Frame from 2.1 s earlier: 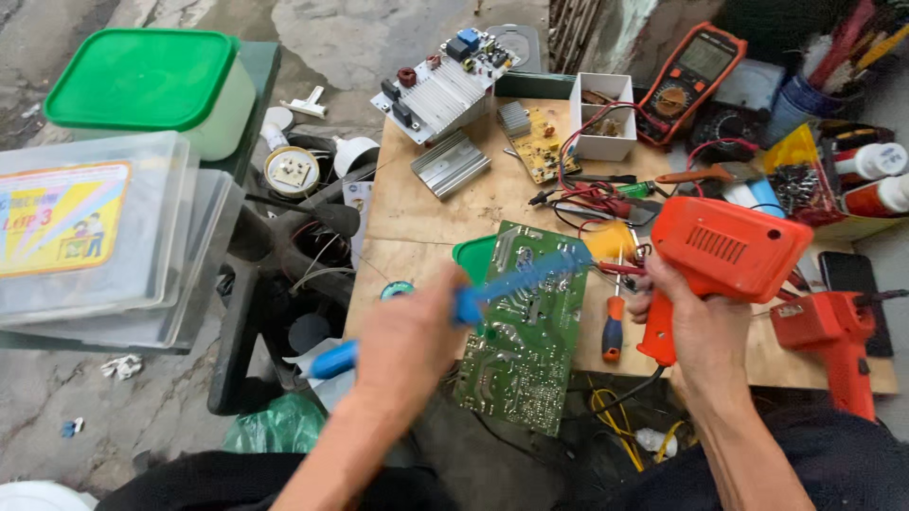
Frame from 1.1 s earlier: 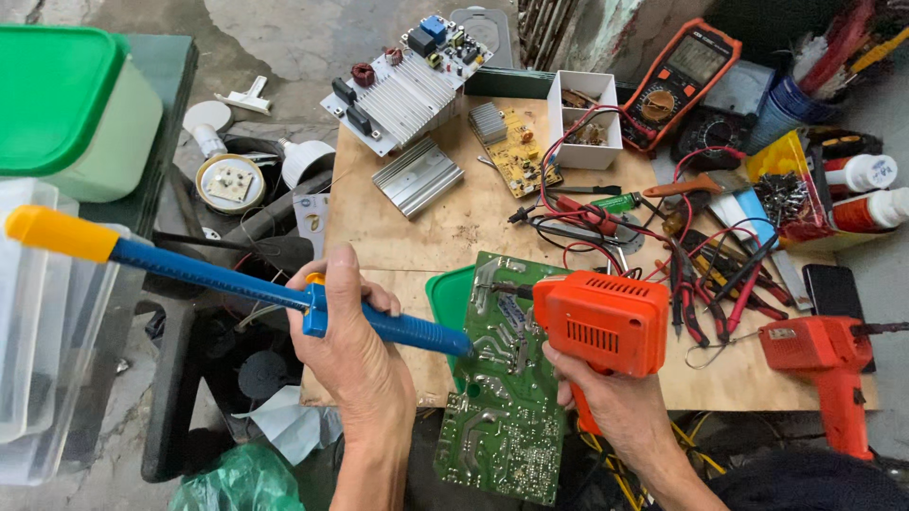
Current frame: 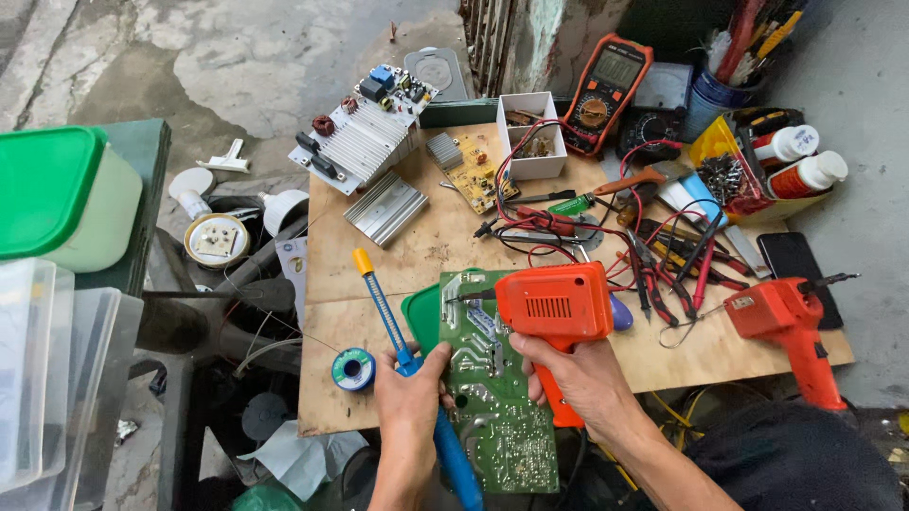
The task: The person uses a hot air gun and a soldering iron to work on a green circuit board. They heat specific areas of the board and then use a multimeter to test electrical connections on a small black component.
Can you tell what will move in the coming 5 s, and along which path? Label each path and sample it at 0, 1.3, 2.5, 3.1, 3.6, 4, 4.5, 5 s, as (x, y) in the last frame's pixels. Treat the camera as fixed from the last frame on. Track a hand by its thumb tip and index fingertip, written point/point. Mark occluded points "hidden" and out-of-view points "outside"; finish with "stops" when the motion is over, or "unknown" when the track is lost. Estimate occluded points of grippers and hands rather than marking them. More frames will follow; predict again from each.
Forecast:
orange soldering gun: (555, 311) (538, 305) (530, 304) (505, 285) (493, 267) (484, 276) stops
green circuit board: (500, 380) (496, 361) (498, 361) (505, 359) stops
right hand: (513, 338)/(515, 345) (498, 333)/(501, 335) (490, 341)/(509, 363) (510, 331)/(515, 311) (485, 313)/(505, 296) (483, 324)/(502, 297) (492, 316)/(510, 293) (487, 314)/(505, 298)

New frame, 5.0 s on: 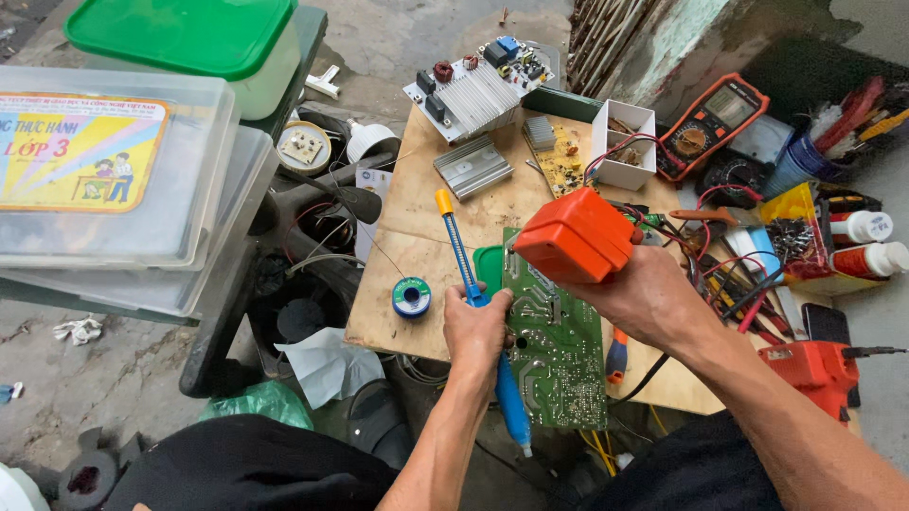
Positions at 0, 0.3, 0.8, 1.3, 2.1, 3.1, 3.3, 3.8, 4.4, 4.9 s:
orange soldering gun: (575, 238) (576, 237) (569, 240) (565, 242) (563, 238) (561, 244) (565, 241) (566, 245) (612, 260) (624, 279)
right hand: (569, 276)/(585, 269) (566, 278)/(581, 265) (563, 285)/(579, 273) (561, 280)/(579, 273) (563, 274)/(583, 274) (557, 286)/(578, 280) (561, 280)/(584, 282) (563, 282)/(581, 282) (562, 288)/(582, 314) (572, 286)/(578, 311)

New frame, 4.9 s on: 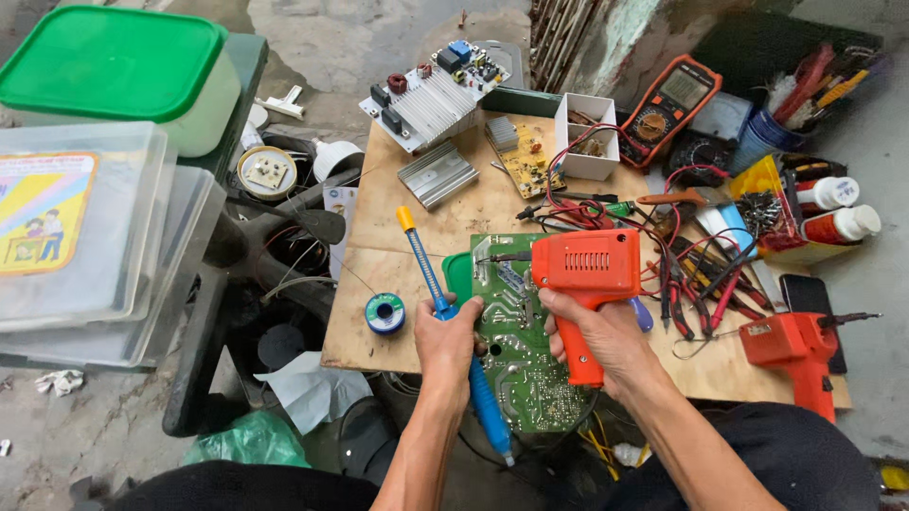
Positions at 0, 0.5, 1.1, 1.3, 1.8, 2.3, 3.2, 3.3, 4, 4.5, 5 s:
orange soldering gun: (587, 275) (584, 275) (580, 277) (577, 278) (582, 273) (587, 274) (577, 275) (577, 274) (571, 287) (566, 291) (569, 299)
right hand: (536, 288)/(546, 312) (536, 292)/(544, 307) (533, 299)/(541, 308) (527, 299)/(540, 311) (535, 286)/(547, 316) (539, 290)/(547, 305) (527, 296)/(538, 315) (531, 299)/(546, 321) (534, 313)/(549, 284) (543, 313)/(559, 288) (576, 330)/(586, 316)

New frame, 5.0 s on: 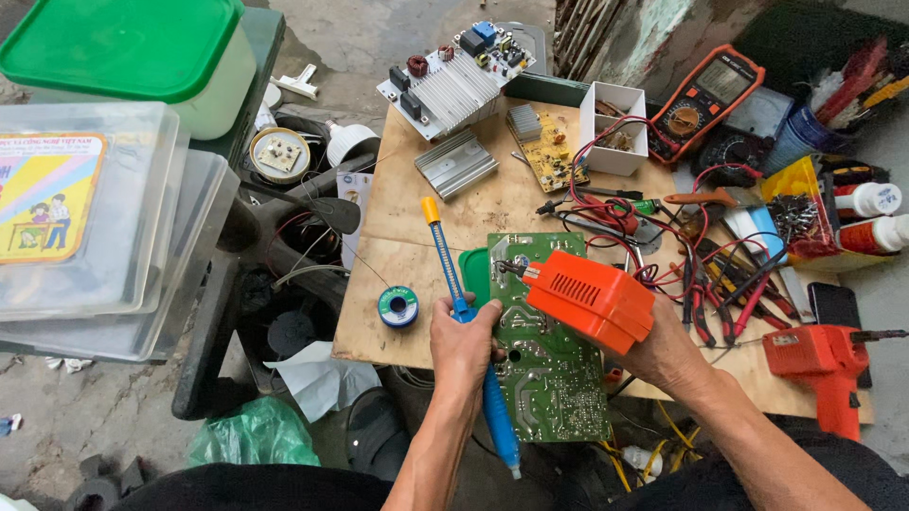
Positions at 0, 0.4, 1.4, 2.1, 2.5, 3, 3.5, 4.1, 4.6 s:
orange soldering gun: (588, 301) (588, 299) (605, 287) (614, 283) (611, 279) (602, 284) (680, 248) (609, 295) (605, 294)
right hand: (594, 333)/(605, 319) (569, 314)/(583, 303) (562, 314)/(572, 323) (563, 300)/(571, 316) (558, 300)/(571, 314) (554, 306)/(566, 326) (615, 270)/(623, 251) (563, 313)/(565, 315) (555, 315)/(563, 326)

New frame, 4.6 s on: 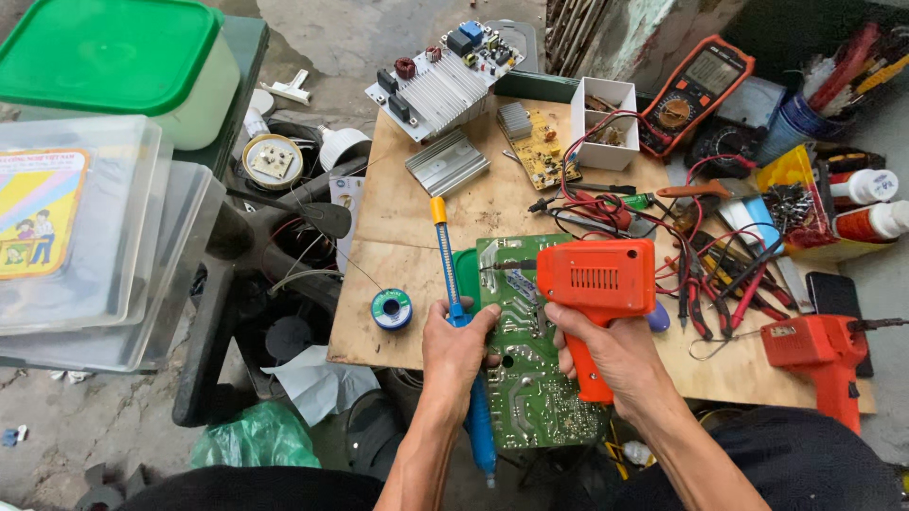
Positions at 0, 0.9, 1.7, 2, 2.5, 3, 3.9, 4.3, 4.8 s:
orange soldering gun: (595, 288) (597, 288) (595, 291) (693, 234) (606, 299) (611, 284) (600, 295) (597, 294) (600, 285)
right hand: (546, 311)/(554, 322) (548, 308)/(556, 320) (542, 307)/(551, 310) (624, 241)/(627, 238) (560, 320)/(563, 325) (565, 303)/(569, 314) (556, 314)/(553, 317) (553, 314)/(553, 314) (552, 306)/(559, 318)

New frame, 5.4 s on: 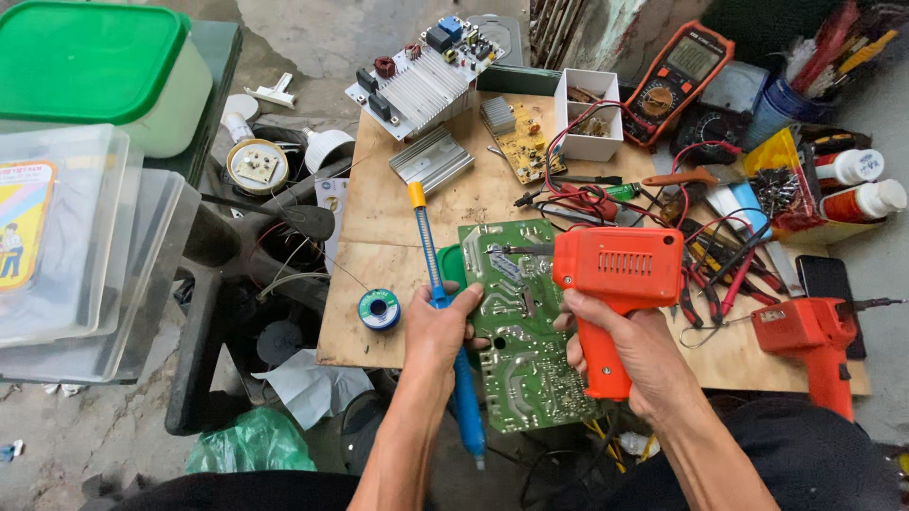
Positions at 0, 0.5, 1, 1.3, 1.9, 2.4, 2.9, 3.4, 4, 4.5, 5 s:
blue desoldering pump with yellow cap: (440, 299) (421, 304) (327, 235) (329, 154) (364, 142) (409, 126) (431, 132) (437, 138) (428, 135) (358, 137) (360, 142)
orange soldering gun: (615, 277) (582, 270) (579, 268) (578, 266) stops
left hand: (479, 288)/(458, 289) (456, 283)/(435, 293) (350, 178)/(345, 205) (352, 87)/(340, 120) (372, 86)/(367, 115) (418, 83)/(414, 114) (458, 101)/(442, 113) (467, 106)/(449, 116) (447, 102)/(436, 116) (349, 103)/(368, 125) (365, 100)/(379, 133)
right hand: (561, 293)/(565, 299) (532, 288)/(542, 298) (531, 287)/(538, 292) (534, 284)/(538, 295) (532, 289)/(532, 300) (529, 287)/(533, 304) (532, 288)/(535, 302) (531, 288)/(534, 303) (530, 287)/(531, 302) (530, 285)/(529, 294) (531, 286)/(530, 294)

